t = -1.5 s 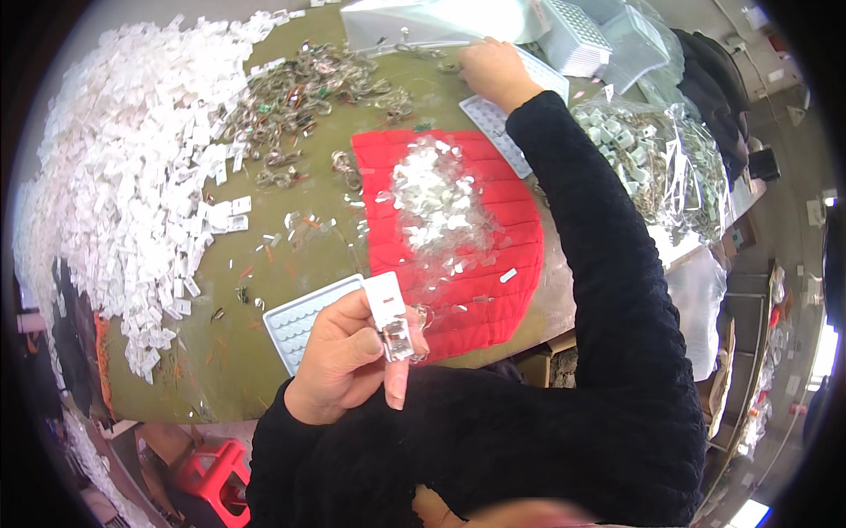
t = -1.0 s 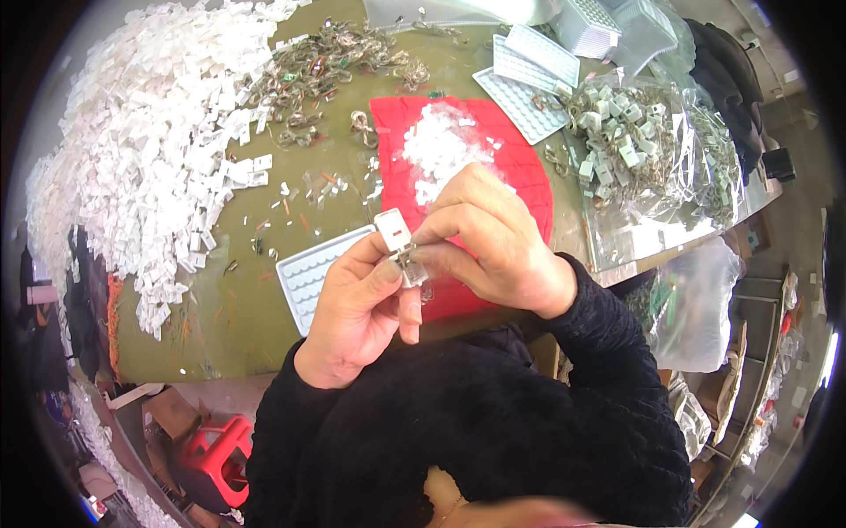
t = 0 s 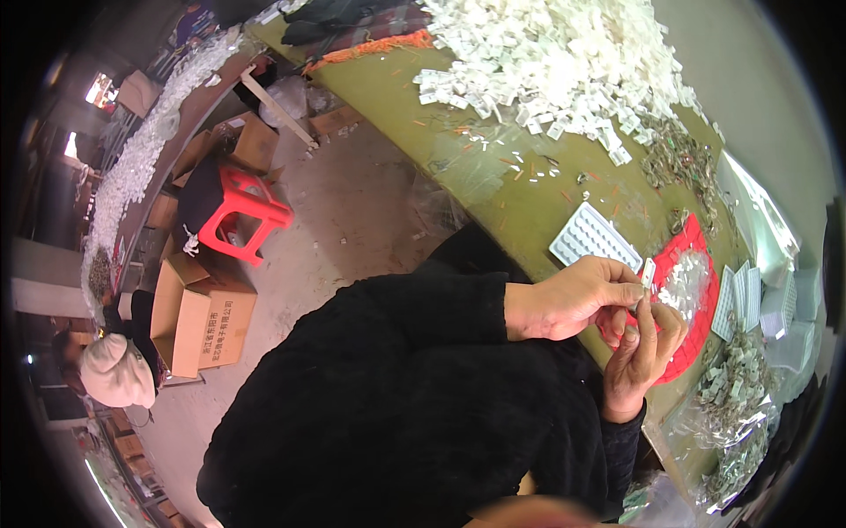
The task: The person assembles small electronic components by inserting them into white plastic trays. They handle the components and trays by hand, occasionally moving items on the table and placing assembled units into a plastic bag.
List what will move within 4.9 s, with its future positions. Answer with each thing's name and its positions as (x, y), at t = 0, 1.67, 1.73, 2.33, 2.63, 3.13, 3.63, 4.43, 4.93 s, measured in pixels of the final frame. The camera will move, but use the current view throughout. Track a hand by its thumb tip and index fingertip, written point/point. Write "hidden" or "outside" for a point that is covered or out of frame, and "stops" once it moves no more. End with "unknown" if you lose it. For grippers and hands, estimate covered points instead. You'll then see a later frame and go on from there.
white battery case with coiled LED wire: (646, 277) (310, 98) (312, 99) (233, 128) (216, 125) (204, 109) (209, 54) (169, 72) (136, 146)
left hand: (639, 288)/(641, 301) (301, 100)/(327, 104) (301, 102)/(326, 105) (225, 132)/(238, 128) (209, 125)/(221, 130) (196, 111)/(211, 109) (200, 57)/(215, 54) (164, 74)/(175, 72) (133, 146)/(143, 144)
right hand: (626, 327)/(643, 295) (357, 116)/(359, 93) (355, 119)/(354, 88) (369, 133)/(362, 98) (377, 139)/(371, 104) (385, 144)/(384, 112) (378, 115)/(379, 99) (351, 81)/(359, 81) (268, 62)/(274, 63)

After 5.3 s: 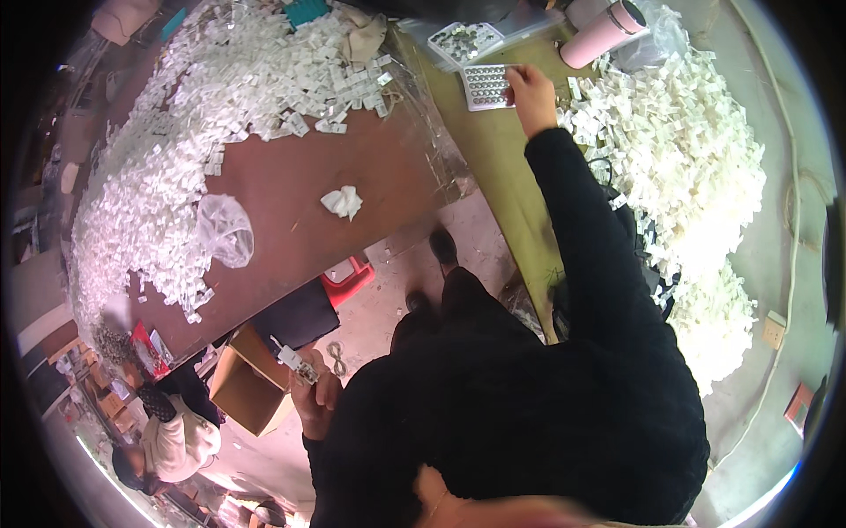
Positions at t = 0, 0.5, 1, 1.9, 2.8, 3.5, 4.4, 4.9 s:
white battery case with coiled LED wire: (297, 364) (311, 319) (321, 314) (319, 354) (354, 425) (397, 465) (438, 475) (501, 479)
left hand: (295, 371)/(308, 365) (310, 324)/(321, 316) (325, 320)/(333, 314) (327, 348)/(334, 335) (350, 425)/(362, 404) (378, 452)/(392, 440) (434, 473)/(439, 458) (494, 476)/(504, 464)
right hand: (505, 74)/(502, 76) (468, 58)/(477, 57) (465, 59)/(475, 59) (331, 372)/(326, 370) (351, 436)/(341, 424) (407, 478)/(384, 480) (450, 479)/(434, 479) (505, 483)/(499, 487)

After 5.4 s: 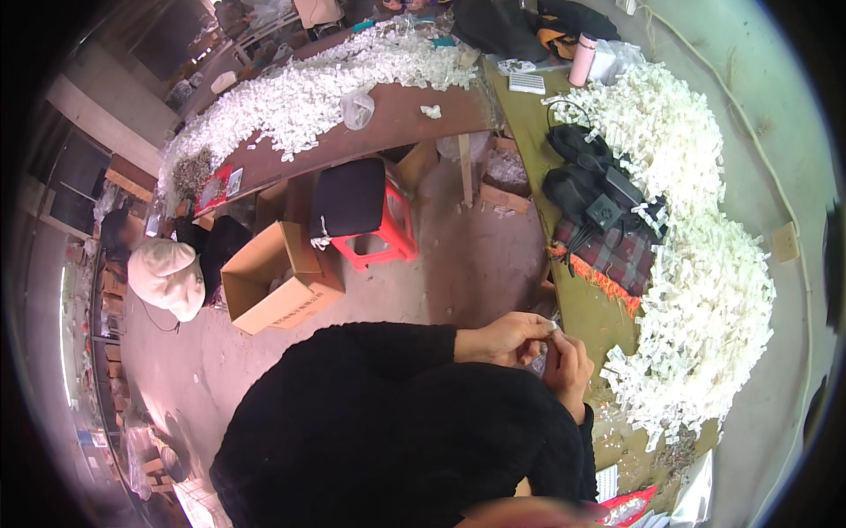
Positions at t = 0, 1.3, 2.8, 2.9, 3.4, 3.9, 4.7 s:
white battery case with coiled LED wire: (551, 330) (561, 369) (624, 428) (621, 434) (628, 426) (554, 487) (545, 510)
left hand: (551, 323)/(555, 331) (568, 365)/(570, 370) (627, 426)/(624, 433) (625, 430)/(624, 435) (628, 424)/(633, 426) (558, 483)/(561, 484) (549, 509)/(552, 508)
right hand: (551, 343)/(555, 332) (597, 438)/(606, 436) (548, 502)/(555, 497) (547, 503)/(555, 496) (556, 498)/(563, 494) outside (563, 523)/(566, 521)

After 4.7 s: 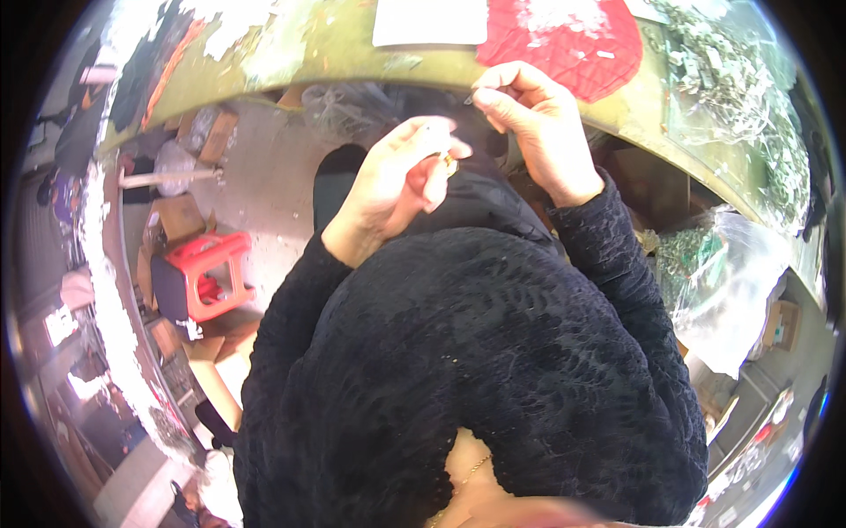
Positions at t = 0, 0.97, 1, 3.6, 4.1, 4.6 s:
white battery case with coiled LED wire: (438, 143) (392, 211) (393, 211) hidden hidden hidden
left hand: (428, 134)/(446, 128) (384, 200)/(404, 201) (387, 200)/(405, 202) (334, 231)/(343, 227) (337, 203)/(345, 199) outside
right hand: (485, 99)/(482, 91) (402, 217)/(407, 208) (401, 216)/(405, 208) unknown

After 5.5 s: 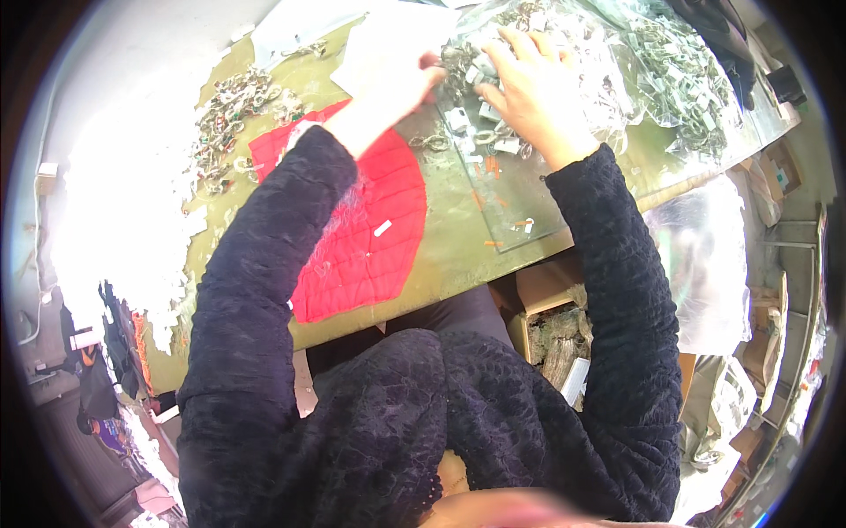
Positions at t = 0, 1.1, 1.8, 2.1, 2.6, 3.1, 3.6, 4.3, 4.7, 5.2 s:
clear plastic bag of assembled LED units: (535, 82) (528, 80) (529, 70) (534, 70) (540, 74) (552, 74) (569, 66) (586, 78) (597, 87) (571, 78)
left hand: (442, 73)/(437, 66) (413, 77)/(415, 63) (438, 80)/(445, 66) (469, 77)/(466, 71) (444, 44)/(447, 35) (474, 35)/(472, 34) (498, 18)/(506, 18) outside outside (486, 69)/(481, 63)
right hand: (490, 85)/(485, 51) (483, 74)/(484, 61) (489, 79)/(488, 62) (496, 82)/(487, 51) (493, 87)/(488, 56) (529, 66)/(536, 40) (557, 41)/(570, 24) (576, 19)/(584, 17) (577, 134)/(597, 122) (556, 133)/(570, 121)

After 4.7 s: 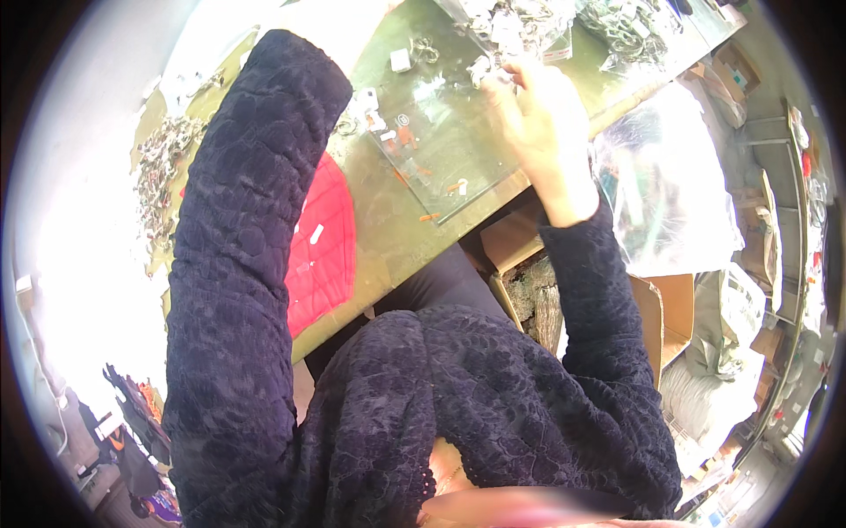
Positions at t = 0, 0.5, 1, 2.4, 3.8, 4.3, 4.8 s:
clear plastic bag of assembled LED units: (509, 24) (471, 22) (474, 35) (473, 8) outside outside outside
left hand: outside (378, 42)/(373, 37) (394, 69)/(378, 55) (398, 8)/outside outside outside outside
right hand: (488, 77)/(508, 58) (471, 83)/(483, 66) (451, 68)/(451, 40) (421, 10)/outside outside (522, 21)/(532, 11) (555, 16)/(596, 20)

